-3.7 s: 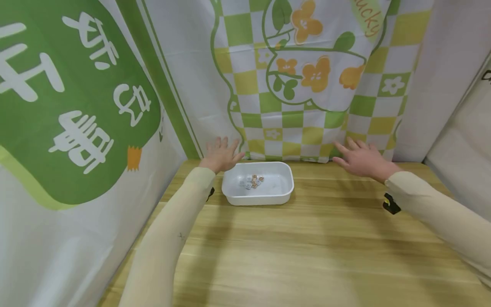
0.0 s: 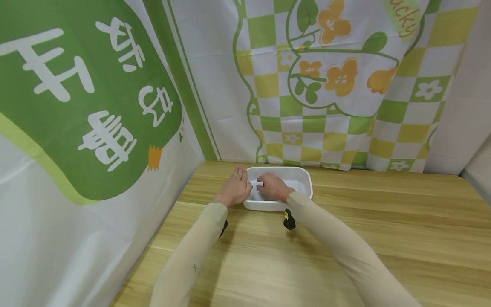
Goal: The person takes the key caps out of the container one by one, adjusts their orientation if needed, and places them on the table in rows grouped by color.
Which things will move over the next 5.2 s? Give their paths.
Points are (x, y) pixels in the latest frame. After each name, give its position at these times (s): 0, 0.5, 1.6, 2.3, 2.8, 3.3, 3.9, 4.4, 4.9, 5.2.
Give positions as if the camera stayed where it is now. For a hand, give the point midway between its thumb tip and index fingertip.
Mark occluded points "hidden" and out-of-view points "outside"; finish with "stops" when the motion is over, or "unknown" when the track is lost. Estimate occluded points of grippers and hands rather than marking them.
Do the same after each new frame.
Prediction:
white keycap: (258, 187) (258, 186) (271, 180) (280, 182) (290, 185) (302, 188) (319, 193) (328, 201) (330, 211) (332, 212)
right hand: (251, 184) (249, 186) (264, 180) (272, 181) (281, 184) (293, 189) (309, 193) (318, 200) (321, 210) (323, 211)

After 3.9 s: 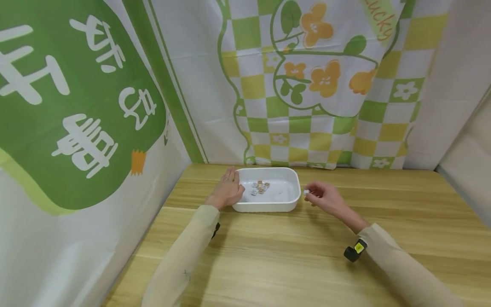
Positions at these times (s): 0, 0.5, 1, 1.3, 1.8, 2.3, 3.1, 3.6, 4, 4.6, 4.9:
white keycap: (307, 193) (315, 200) (318, 209) (319, 211) stops
right hand: (297, 193) (306, 200) (309, 209) (311, 210) (311, 211) (310, 205) (291, 191) (276, 185) (267, 184) (258, 181) (256, 180)

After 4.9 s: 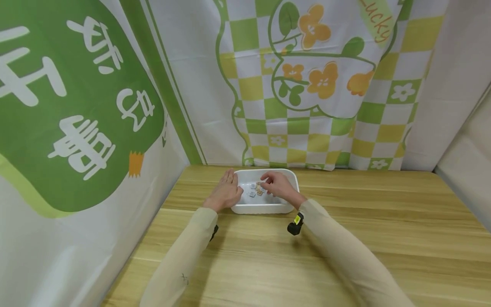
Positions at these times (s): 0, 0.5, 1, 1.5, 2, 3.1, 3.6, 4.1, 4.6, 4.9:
white keycap: (253, 186) (253, 186) (253, 186) (254, 186) (254, 185) (255, 181) (259, 177) (267, 174) (273, 174) (277, 175)
right hand: (254, 182) (249, 182) (248, 181) (247, 184) (246, 186) (248, 182) (250, 176) (257, 174) (265, 175) (268, 176)

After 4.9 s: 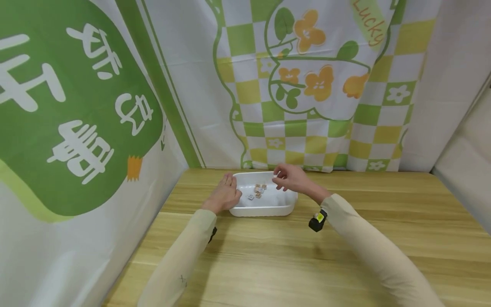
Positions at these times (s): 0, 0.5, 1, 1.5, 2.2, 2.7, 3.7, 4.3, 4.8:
white keycap: (275, 177) (284, 179) (295, 183) (307, 189) (319, 197) (327, 204) (328, 215) stops
right hand: (266, 178) (275, 180) (285, 185) (299, 190) (311, 199) (318, 205) (320, 215) stops

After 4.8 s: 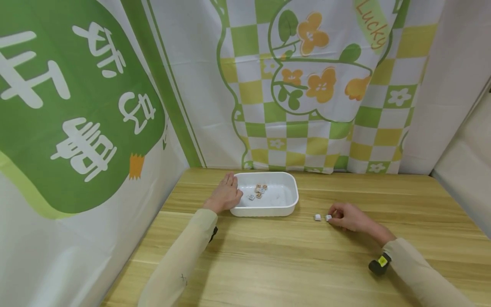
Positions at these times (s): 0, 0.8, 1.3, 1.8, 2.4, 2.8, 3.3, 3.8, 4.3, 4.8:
right hand: (320, 218) (302, 205) (289, 198) (279, 195) (267, 192) (260, 192) (252, 195) (250, 195) (247, 196) (244, 196)

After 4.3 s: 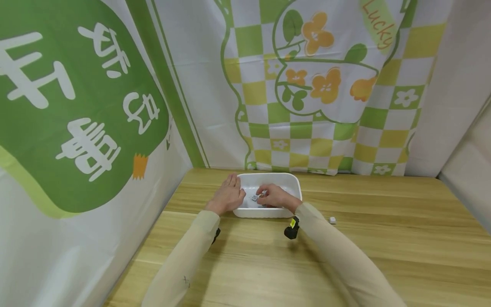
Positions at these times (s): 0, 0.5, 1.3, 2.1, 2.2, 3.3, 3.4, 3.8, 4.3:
white keycap: (255, 199) (255, 199) (256, 198) (259, 195) (259, 194) (268, 190) (269, 190) (278, 189) (296, 190)
right hand: (250, 197) (247, 197) (247, 198) (252, 196) (252, 196) (260, 190) (262, 191) (269, 190) (287, 190)

